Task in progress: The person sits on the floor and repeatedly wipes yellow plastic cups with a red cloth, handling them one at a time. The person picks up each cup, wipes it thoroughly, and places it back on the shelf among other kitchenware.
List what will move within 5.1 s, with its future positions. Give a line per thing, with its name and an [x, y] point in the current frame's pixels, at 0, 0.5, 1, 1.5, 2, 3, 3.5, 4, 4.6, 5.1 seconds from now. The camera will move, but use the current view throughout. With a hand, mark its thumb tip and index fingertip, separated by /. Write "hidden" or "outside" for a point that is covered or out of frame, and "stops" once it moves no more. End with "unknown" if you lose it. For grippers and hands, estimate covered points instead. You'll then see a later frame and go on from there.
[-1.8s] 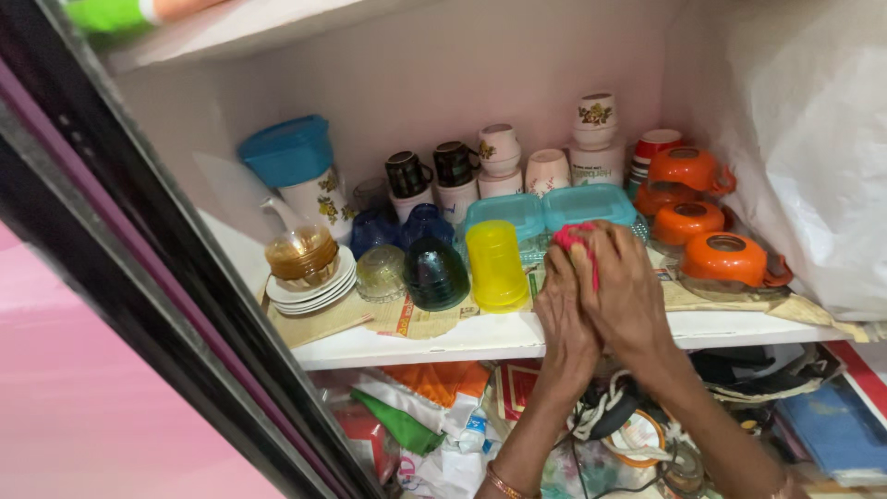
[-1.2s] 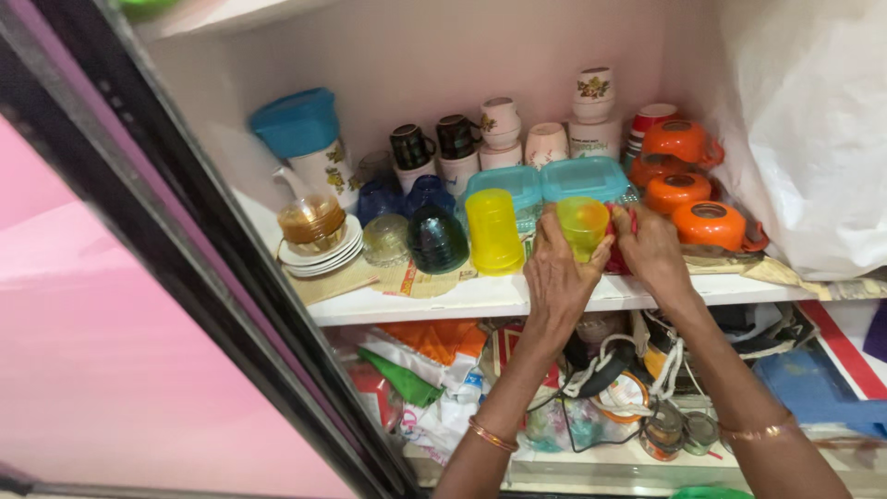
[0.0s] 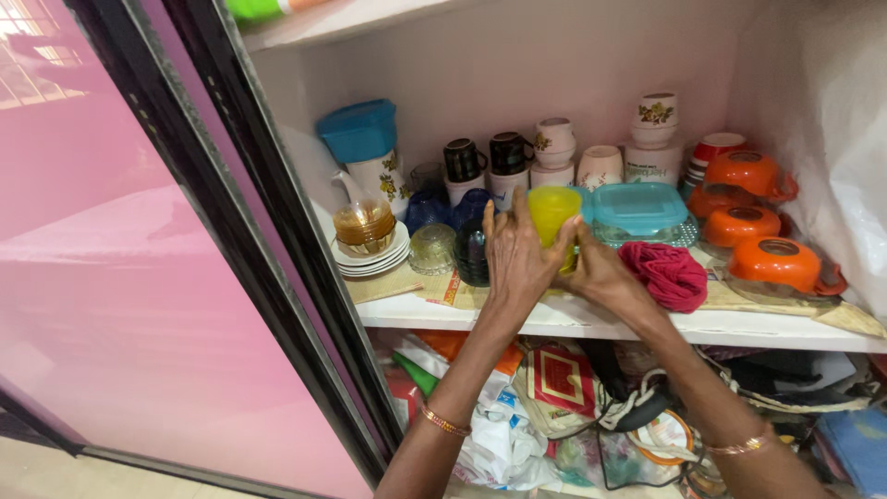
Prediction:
yellow plastic cup: [554, 216] [556, 144] stops
short stack of yellow cups: [560, 255] [557, 166] [552, 173] stops
left hand: [580, 220]/[518, 180] [542, 145]/[536, 168] [503, 171]/[520, 203] [687, 307]/[658, 291] [679, 310]/[652, 294] outside outside outside/[681, 437] outside/[658, 457] outside/[684, 447]
right hand: [544, 267]/[563, 219] [550, 200]/[566, 156] [600, 213]/[642, 158] [675, 299]/[679, 267] [672, 305]/[699, 260] outside outside [768, 479]/[792, 386] [824, 464]/[879, 385] outside

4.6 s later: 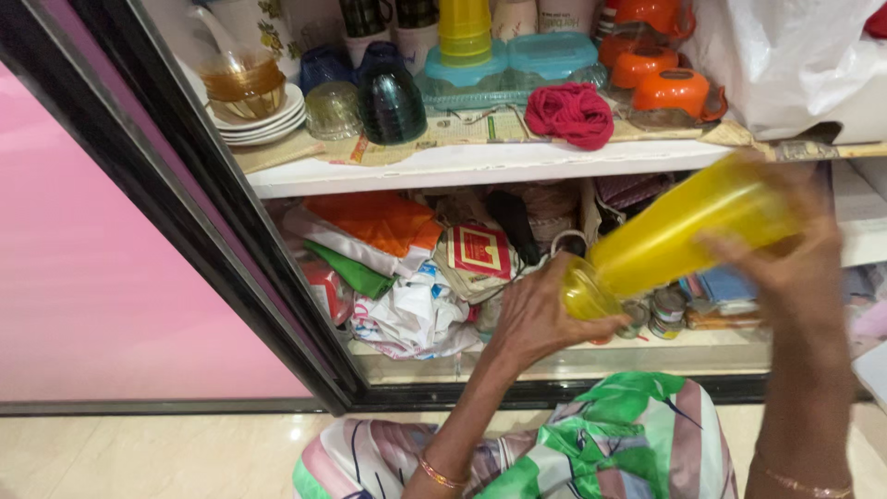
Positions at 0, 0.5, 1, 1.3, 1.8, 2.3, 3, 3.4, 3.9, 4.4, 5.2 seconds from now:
red cloth: [570, 114] [570, 114] [570, 114] [570, 114] [570, 114] [570, 114] [570, 114] [550, 99] [556, 117] [501, 124] [508, 133]
tall stack of yellow cups: [690, 226] [795, 360] [851, 426] [851, 426] [851, 426] [851, 426] [851, 426] hidden hidden hidden hidden
yellow plastic cup: [589, 292] [600, 287] [659, 307] [666, 310] [786, 286] [838, 479] hidden hidden hidden hidden hidden
yellow plastic cup: hidden hidden hidden hidden [622, 382] [634, 313] [566, 255] [523, 182] [519, 92] [514, 107] [515, 110]
left hand: [623, 327]/[577, 278] [638, 311]/[597, 270] [705, 352]/[645, 282] [672, 341]/[658, 277] [660, 391]/[652, 337] [670, 349]/[637, 282] [600, 283]/[549, 236] [553, 208]/[508, 162] [538, 116]/[518, 65] [511, 28]/[514, 77] [529, 60]/[519, 76]
right hand: [702, 240]/[744, 169] [769, 355]/[838, 346] [768, 388]/[830, 368] [667, 356]/[666, 334] [878, 296]/[859, 304] [826, 479]/[831, 481] [699, 287]/[717, 241] [555, 111]/[562, 98] [555, 109]/[551, 112] [518, 146]/[516, 137] [518, 163]/[517, 156]

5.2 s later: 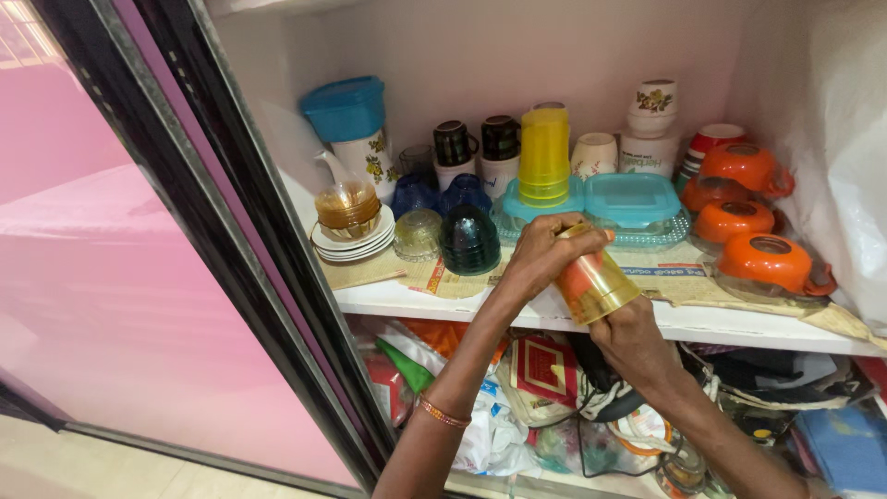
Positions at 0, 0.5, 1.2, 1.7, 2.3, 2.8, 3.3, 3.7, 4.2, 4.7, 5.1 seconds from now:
red cloth: [582, 274] [601, 277] [591, 256] [589, 235] [595, 259] [579, 236] [594, 236] [600, 283] [592, 244] [608, 338] [610, 346]
yellow plastic cup: [592, 277] [563, 243] [538, 244] [554, 257] [547, 248] [564, 275] [572, 285] [545, 280] [578, 291] [568, 279] [576, 281]
left hand: [609, 239]/[598, 242] [548, 206]/[546, 208] [514, 216]/[521, 228] [591, 299]/[548, 209] [551, 254]/[530, 267] [566, 295]/[560, 293] [587, 315]/[553, 323] [585, 299]/[553, 307] [570, 315]/[561, 243] [544, 271]/[561, 243] [548, 253]/[563, 245]
right hand: [590, 309]/[590, 302] [621, 241]/[594, 236] [574, 240]/[577, 243] [584, 210]/[579, 236] [603, 270]/[600, 257] [591, 236]/[591, 224] [619, 222]/[598, 213] [620, 260]/[591, 257] [605, 272]/[615, 248] [599, 283]/[580, 277] [607, 288]/[583, 291]

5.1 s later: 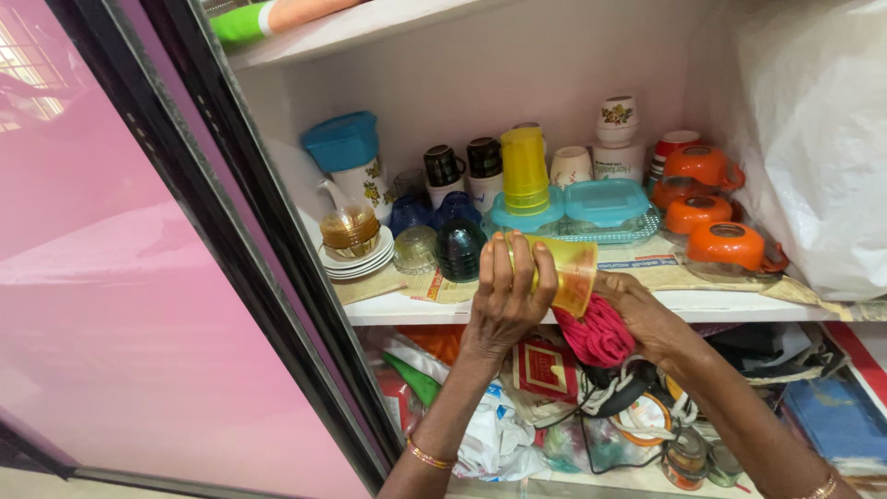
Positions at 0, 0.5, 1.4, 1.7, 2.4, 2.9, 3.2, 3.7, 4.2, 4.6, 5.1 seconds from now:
red cloth: [596, 333] [623, 290] [600, 265] [594, 270] [548, 222] [534, 215] [542, 224] [595, 249] [618, 283] [618, 262] [600, 333]
yellow plastic cup: [556, 272] [553, 266] [545, 263] [531, 257] [545, 251] [541, 254] [539, 256] [546, 249] [549, 253] [529, 261] [562, 311]
left hand: [531, 251]/[541, 241] [520, 264]/[532, 240] [559, 256]/[527, 248] [555, 254]/[503, 236] [565, 261]/[524, 225] [543, 267]/[524, 229] [556, 268]/[520, 232] [567, 267]/[522, 223] [566, 268]/[524, 224] [537, 255]/[494, 233] [558, 289]/[534, 277]
right hand: [588, 281]/[568, 286] [632, 262]/[618, 274] [603, 258]/[589, 261] [597, 252]/[590, 261] [552, 240]/[561, 219] [532, 229]/[546, 227] [553, 209]/[555, 221] [598, 256]/[601, 246] [586, 290]/[594, 265] [639, 264]/[628, 243] [597, 337]/[582, 311]

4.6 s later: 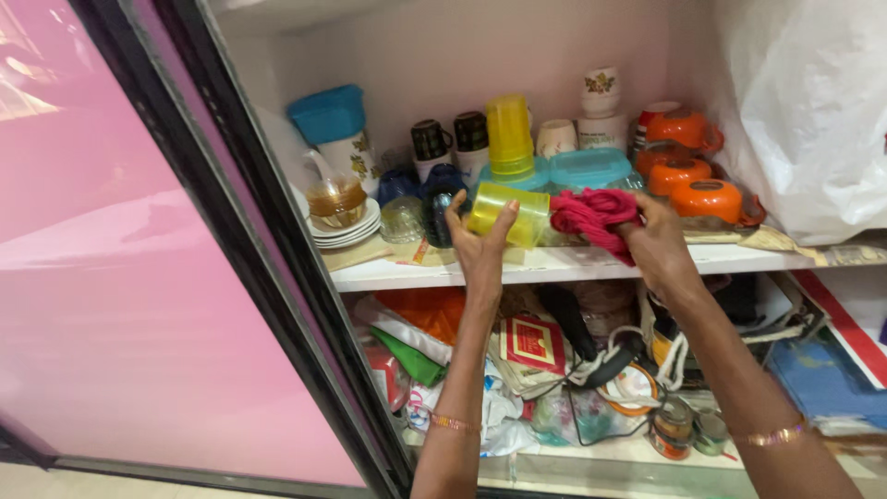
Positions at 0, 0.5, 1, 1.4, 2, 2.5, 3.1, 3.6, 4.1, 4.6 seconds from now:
red cloth: [596, 219] [579, 287] [604, 295] [589, 277] [589, 233] [586, 225] [578, 272] [596, 287] [591, 280] [572, 327]
yellow plastic cup: [509, 215] [540, 262] [565, 271] [546, 261] [518, 215] [508, 212] [520, 259] [544, 295] [555, 316] [516, 311]
left hand: [515, 205]/[474, 191] [536, 237]/[514, 232] [557, 239]/[558, 234] [524, 216]/[529, 235] [529, 191]/[498, 181] [528, 203]/[506, 195] [510, 244]/[491, 240] [532, 274]/[517, 271] [578, 324]/[550, 269] [523, 316]/[499, 303]
right hand: [616, 220]/[605, 200] [576, 291]/[561, 266] [555, 311]/[551, 281] [537, 310]/[540, 267] [592, 233]/[570, 207] [548, 247]/[557, 222] [573, 252]/[560, 253] [595, 271]/[579, 306] [583, 276]/[585, 297] [539, 335]/[548, 319]

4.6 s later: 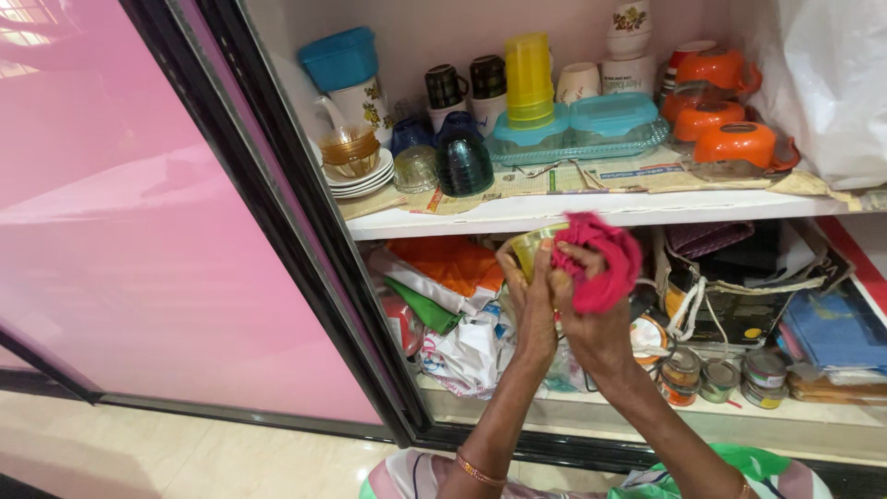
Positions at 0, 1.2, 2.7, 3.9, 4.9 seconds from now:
red cloth: [599, 261] [599, 265] [617, 333] [584, 334] [648, 293]
yellow plastic cup: [538, 251] [557, 296] [599, 355] [571, 321] [530, 172]
left hand: [545, 254]/[519, 244] [595, 320]/[543, 270] [623, 373]/[594, 317] [561, 286]/[565, 285] [559, 166]/[507, 149]
right hand: [563, 269]/[573, 255] [576, 271]/[583, 265] [619, 284]/[581, 289] [566, 365]/[565, 333] [644, 292]/[649, 259]

